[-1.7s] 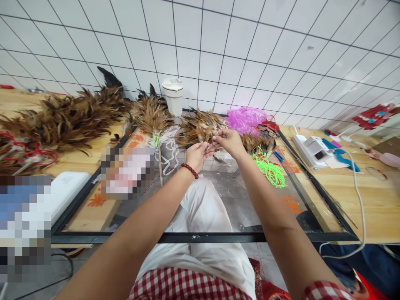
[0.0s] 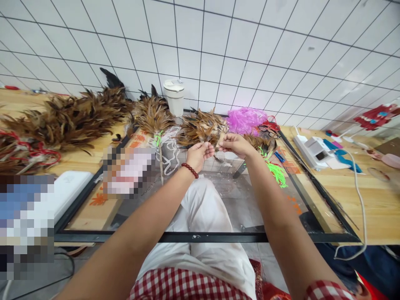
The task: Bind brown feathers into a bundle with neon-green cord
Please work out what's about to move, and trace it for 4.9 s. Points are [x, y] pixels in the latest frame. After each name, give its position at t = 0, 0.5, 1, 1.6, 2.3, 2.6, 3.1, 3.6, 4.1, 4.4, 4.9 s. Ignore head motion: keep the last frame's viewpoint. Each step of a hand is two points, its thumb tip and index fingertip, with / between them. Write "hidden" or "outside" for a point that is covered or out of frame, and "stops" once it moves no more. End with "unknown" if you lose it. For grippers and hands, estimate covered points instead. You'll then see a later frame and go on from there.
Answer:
right hand: [220, 144]/[221, 144] [214, 144]/[213, 144] [210, 149]/[207, 132] [221, 161]/[222, 159] [212, 143]/[218, 141] [217, 144]/[217, 144] [222, 150]/[219, 148] [220, 142]/[219, 141] [222, 159]/[227, 158] [219, 156]/[222, 156] [213, 139]/[215, 142]

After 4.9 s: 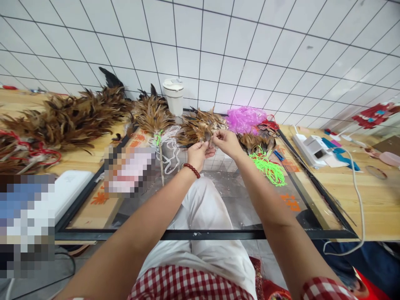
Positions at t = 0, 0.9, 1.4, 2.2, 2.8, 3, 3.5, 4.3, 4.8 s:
right hand: [213, 138]/[214, 141] [208, 137]/[214, 133] [217, 136]/[217, 135] [220, 144]/[224, 144] [209, 144]/[217, 144] [211, 146]/[215, 142] [216, 140]/[217, 140] [211, 142]/[213, 143] [224, 140]/[217, 138]

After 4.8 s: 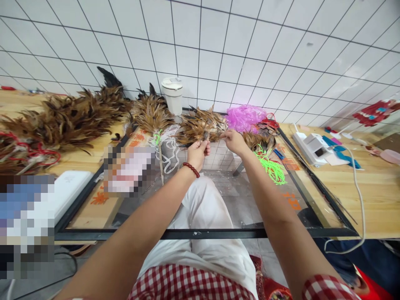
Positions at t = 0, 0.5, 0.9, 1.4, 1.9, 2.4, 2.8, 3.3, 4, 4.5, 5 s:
right hand: [224, 139]/[216, 137] [231, 142]/[221, 138] [229, 140]/[222, 139] [231, 139]/[228, 139] [227, 135]/[230, 138] [230, 142]/[226, 139] [214, 146]/[211, 146] [220, 141]/[213, 141] [218, 145]/[214, 147] [212, 150]/[210, 151] [215, 142]/[210, 144]

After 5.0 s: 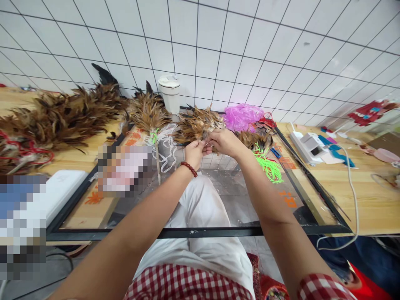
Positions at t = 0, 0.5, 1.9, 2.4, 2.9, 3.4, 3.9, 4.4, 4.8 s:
right hand: [212, 141]/[208, 143] [223, 136]/[218, 136] [211, 144]/[210, 136] [218, 142]/[217, 145] [216, 143]/[214, 144] [230, 135]/[228, 136] [209, 131]/[210, 135] [212, 131]/[218, 132] [206, 139]/[211, 138]

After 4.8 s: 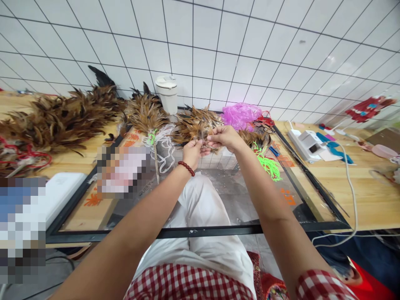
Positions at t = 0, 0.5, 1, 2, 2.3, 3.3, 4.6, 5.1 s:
right hand: [204, 139]/[209, 137] [211, 134]/[211, 134] [223, 142]/[220, 143] [221, 139]/[216, 137] [220, 140]/[217, 141] [208, 137]/[212, 138] [209, 134]/[213, 136] [206, 137]/[210, 139]

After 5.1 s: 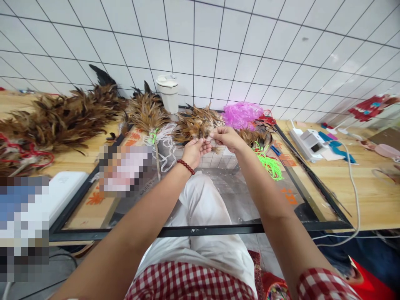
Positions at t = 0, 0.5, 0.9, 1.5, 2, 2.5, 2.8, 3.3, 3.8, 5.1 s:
small bunch of brown feathers: [201, 133] [201, 133] [198, 130] [201, 132] [199, 131] [199, 132] [201, 133] [203, 133] [210, 140] [203, 146]
left hand: [205, 138]/[205, 141] [208, 139]/[206, 142] [202, 136]/[202, 140] [208, 140]/[207, 141] [201, 137]/[202, 139] [204, 137]/[205, 140] [206, 139]/[207, 142] [209, 139]/[209, 144] [219, 149]/[215, 154] [208, 138]/[208, 146]
right hand: [207, 136]/[211, 138] [207, 138]/[206, 139] [214, 152]/[215, 150] [212, 133]/[216, 130] [222, 137]/[224, 132] [209, 135]/[211, 134] [207, 138]/[211, 139] [210, 137]/[211, 136] [212, 146]/[215, 143] [207, 138]/[204, 140]

